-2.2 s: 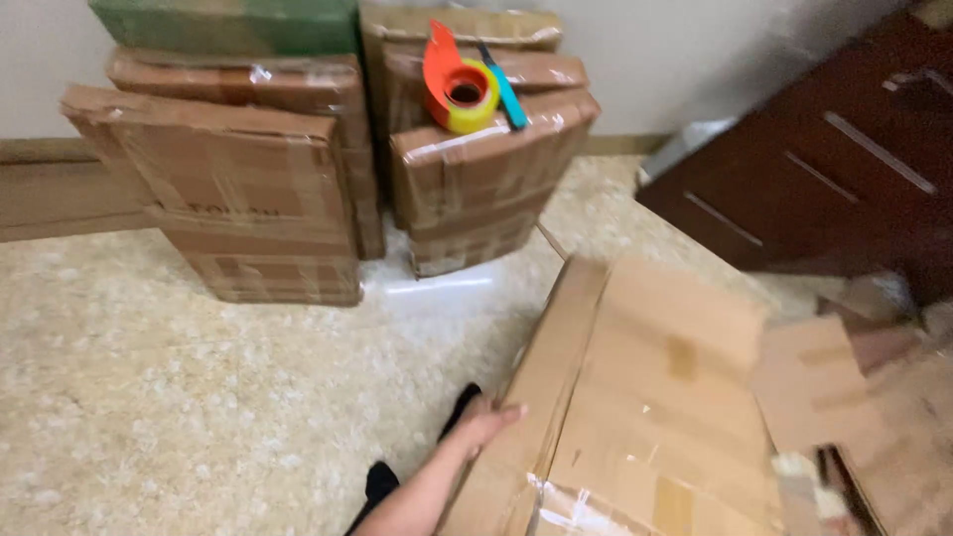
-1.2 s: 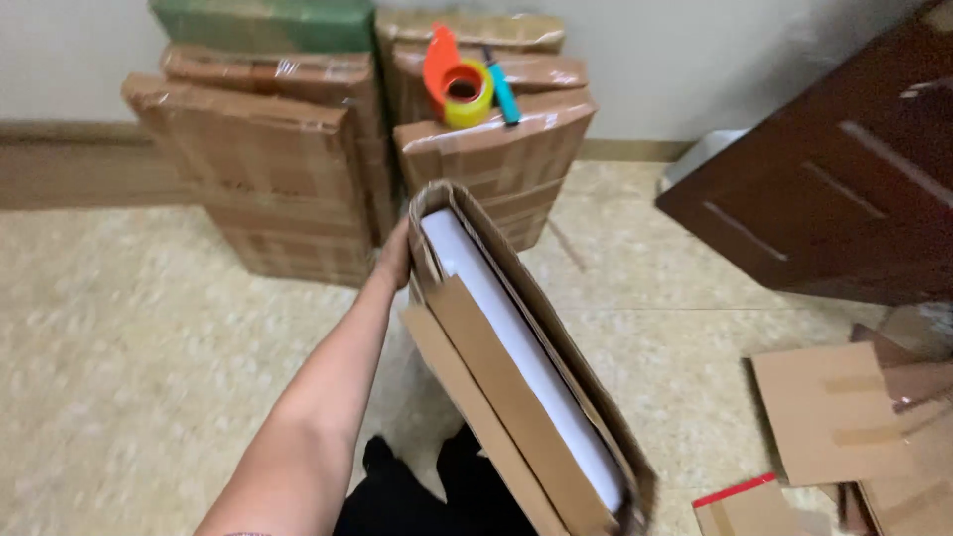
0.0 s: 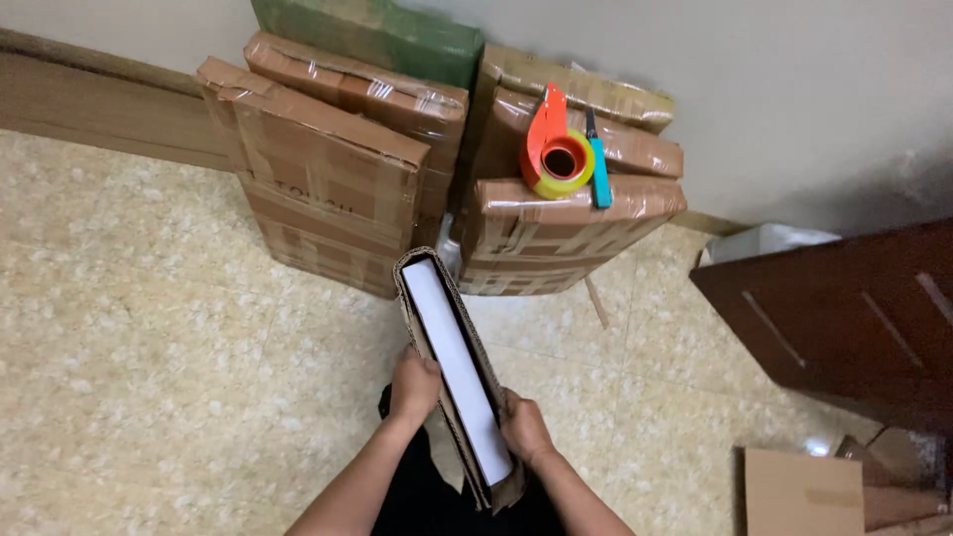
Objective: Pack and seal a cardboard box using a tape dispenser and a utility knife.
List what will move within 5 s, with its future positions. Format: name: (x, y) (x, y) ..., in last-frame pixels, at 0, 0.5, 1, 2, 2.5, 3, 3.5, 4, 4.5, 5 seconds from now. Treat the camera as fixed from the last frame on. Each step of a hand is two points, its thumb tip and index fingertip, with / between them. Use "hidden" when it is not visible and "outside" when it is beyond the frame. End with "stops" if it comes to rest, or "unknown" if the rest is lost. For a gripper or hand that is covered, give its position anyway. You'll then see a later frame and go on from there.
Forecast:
flat cardboard box with white contents: (457, 372) (479, 368) (497, 350) (477, 362) (477, 365) (476, 351) (469, 352) (482, 355) (481, 356) (477, 342)
teal utility knife: (599, 167) (599, 167) (592, 144) (451, 292) (435, 284) (482, 290) (471, 276) (460, 255) (453, 260) (548, 321)
left hand: (433, 360)/(430, 355) (458, 373)/(436, 367) (458, 360)/(442, 346) (422, 296)/(414, 285) (423, 295)/(414, 279) (430, 289)/(403, 260) (424, 260)/(425, 241) (426, 264)/(427, 243) (422, 259)/(425, 244) (494, 392)/(448, 357)
right hand: (506, 408)/(500, 384) (524, 393)/(519, 382) (579, 186)/(595, 157) (482, 327)/(465, 288) (469, 317)/(450, 278) (508, 340)/(500, 288) (488, 333)/(487, 277) (470, 302)/(473, 252) (465, 302)/(465, 260) (562, 362)/(557, 315)

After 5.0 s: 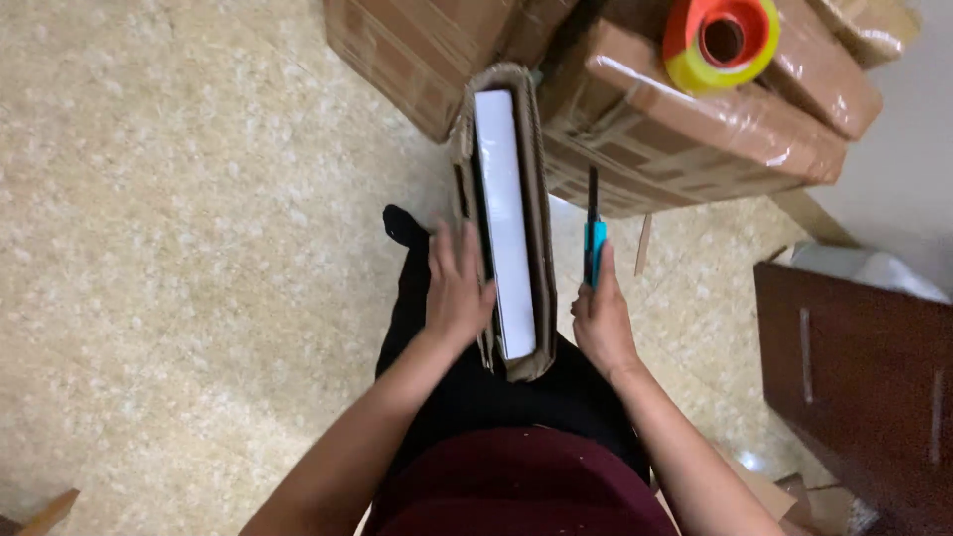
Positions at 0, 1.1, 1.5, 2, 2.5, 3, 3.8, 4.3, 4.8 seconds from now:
flat cardboard box with white contents: (503, 223) (455, 248) (460, 244) (485, 237) (486, 236) (481, 240) (495, 229) (520, 242) (509, 226)
teal utility knife: (594, 238) (553, 431) (545, 430) (550, 403) (549, 393) (551, 391) (607, 361) (579, 321) (570, 321)
left hand: (496, 283)/(465, 224) (484, 381)/(479, 378) (490, 377)/(485, 377) (508, 376)/(508, 373) (508, 374)/(508, 370) (501, 377)/(505, 373) (510, 363)/(509, 356) (512, 324)/(499, 298) (516, 343)/(507, 327)
right hand: (584, 289)/(609, 236) (569, 453)/(564, 415) (567, 456)/(556, 420) (573, 432)/(563, 393) (567, 418)/(560, 384) (565, 413)/(558, 380) (597, 405)/(588, 372) (518, 354)/(547, 326) (522, 346)/(536, 338)

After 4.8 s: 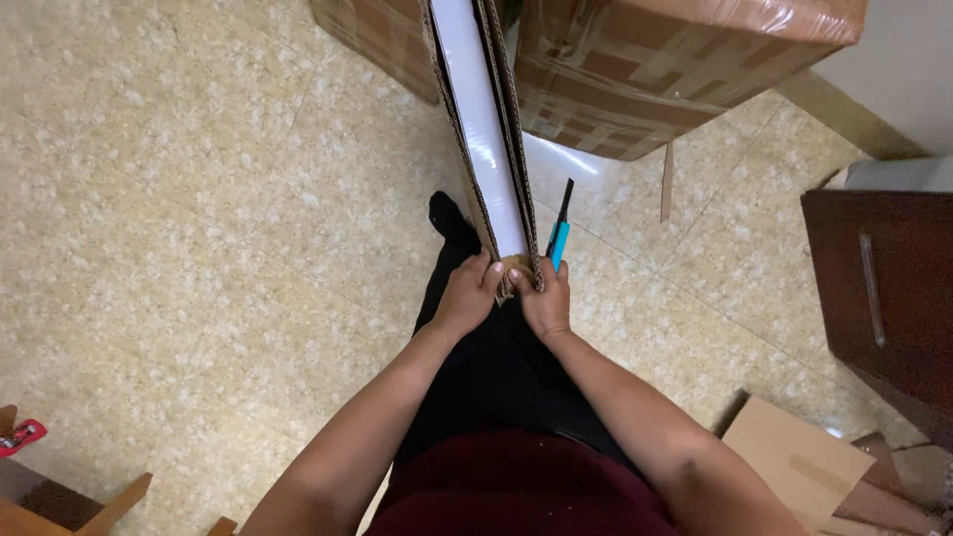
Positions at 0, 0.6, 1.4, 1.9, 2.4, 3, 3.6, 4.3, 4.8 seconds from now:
flat cardboard box with white contents: (481, 141) (486, 133) (471, 128) (489, 104) (484, 118) (474, 122) (456, 145) stops
teal utility knife: (560, 238) (560, 232) outside outside stops
left hand: (500, 264)/(492, 252) (506, 236)/(489, 265) (424, 38)/outside (444, 23)/outside (431, 24)/outside (447, 35)/outside (438, 37)/outside (435, 27)/(436, 5) (437, 40)/outside
right hand: (513, 274)/(529, 265) (518, 271)/(537, 262) (770, 8)/outside outside (460, 24)/(466, 10) (526, 1)/(527, 1) (501, 286)/(536, 253) (487, 291)/(526, 246) (500, 266)/(530, 229)

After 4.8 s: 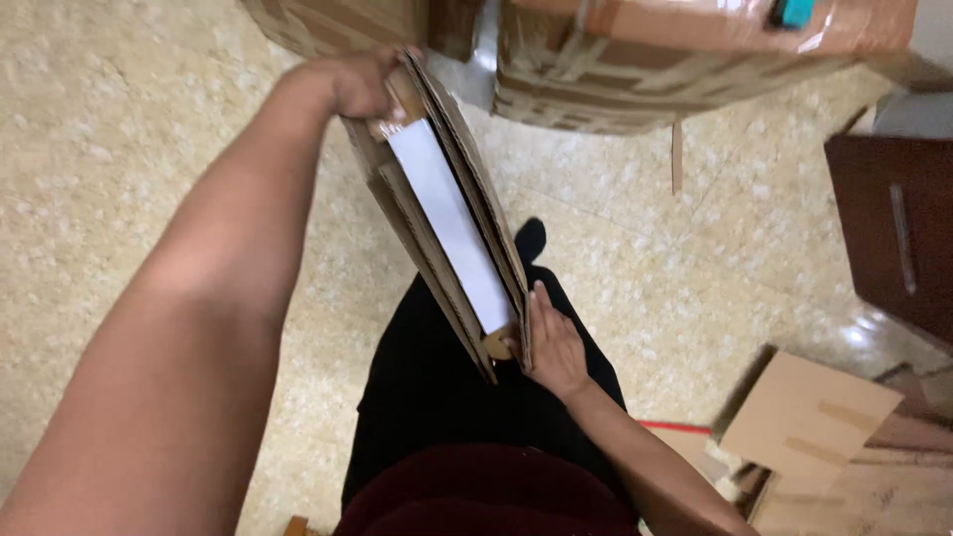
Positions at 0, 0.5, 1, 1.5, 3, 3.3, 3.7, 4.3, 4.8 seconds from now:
flat cardboard box with white contents: (447, 220) (450, 225) (454, 223) (443, 210) (419, 185) (417, 199) (445, 231) (440, 234) (426, 278)
left hand: (406, 122)/(420, 50) (404, 126)/(433, 58) (415, 105)/(382, 38) (369, 135)/(363, 103) (400, 106)/(340, 73) (394, 113)/(363, 69) (407, 171)/(488, 86) (380, 221)/(413, 163) (333, 286)/(335, 262)
right hand: (512, 335)/(538, 292) (543, 367)/(531, 284) (411, 97)/(425, 46) (413, 86)/(437, 75) (423, 136)/(437, 90) (425, 147)/(442, 93) (433, 167)/(444, 124) (459, 294)/(469, 227) (461, 291)/(427, 256)

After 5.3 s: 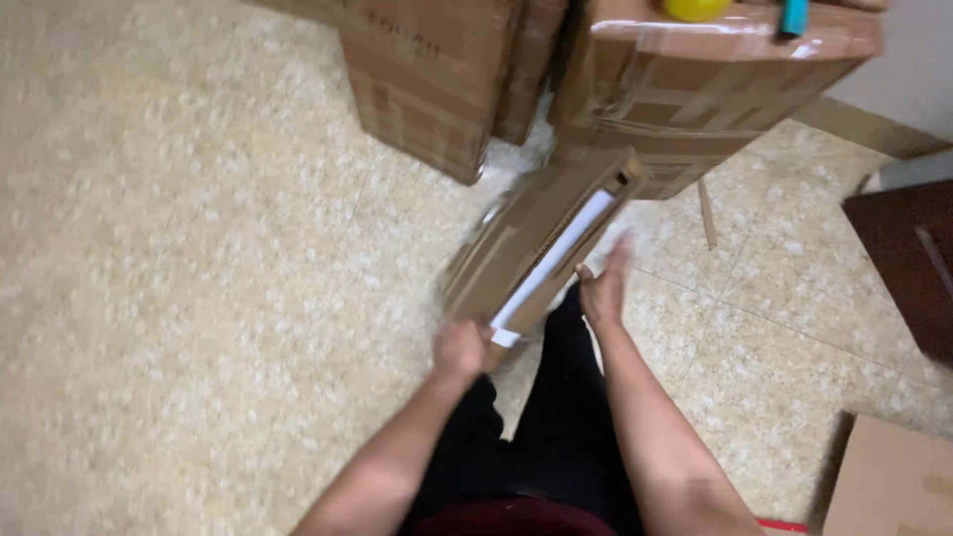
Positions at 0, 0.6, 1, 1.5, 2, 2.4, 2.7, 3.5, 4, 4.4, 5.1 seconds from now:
flat cardboard box with white contents: (539, 256) (485, 249) (463, 232) (439, 213) (427, 213) (423, 194) (418, 181) (425, 171) (434, 167) (447, 159) (457, 194)
left hand: (500, 334)/(482, 332) (480, 364)/(478, 359) (438, 94)/(452, 100) (432, 119)/(455, 131) (430, 174)/(467, 139) (418, 166)/(457, 131) (421, 155)/(453, 117) (395, 114)/(414, 105) (407, 168)/(409, 163) (429, 171)/(418, 152) (484, 165)/(492, 143)
right hand: (576, 268)/(612, 234) (497, 262)/(502, 231) (465, 202)/(510, 167) (482, 223)/(482, 188) (458, 215)/(456, 170) (437, 164)/(445, 147) (426, 154)/(439, 132) (426, 155)/(460, 116) (429, 153)/(458, 116) (444, 169)/(471, 137) (469, 200)/(475, 189)

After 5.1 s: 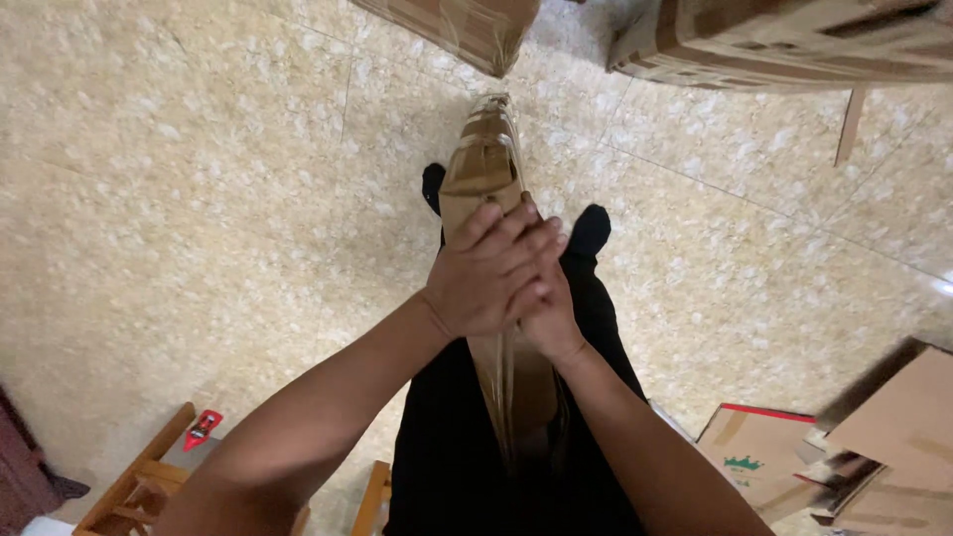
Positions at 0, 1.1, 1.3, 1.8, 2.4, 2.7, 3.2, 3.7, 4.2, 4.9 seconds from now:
flat cardboard box with white contents: (499, 290) (508, 280) (515, 303) (478, 300) (461, 313) (428, 298) (448, 260) (486, 248) (435, 235) (446, 221)
orange tape dispenser with tape roll: outside outside outside outside outside outside outside outside outside (528, 155)
left hand: (546, 282)/(561, 235) (584, 316)/(550, 312) (603, 329)/(563, 324) (540, 365)/(514, 348) (515, 380)/(497, 359) (478, 374)/(468, 353) (519, 345)/(498, 335) (549, 353)/(541, 343) (494, 232)/(374, 200) (470, 241)/(396, 207)
right hand: (515, 270)/(523, 228) (506, 399)/(564, 321) (523, 388)/(561, 331) (488, 389)/(514, 381) (492, 379)/(503, 372) (444, 382)/(477, 373) (564, 284)/(579, 271) outside unknown

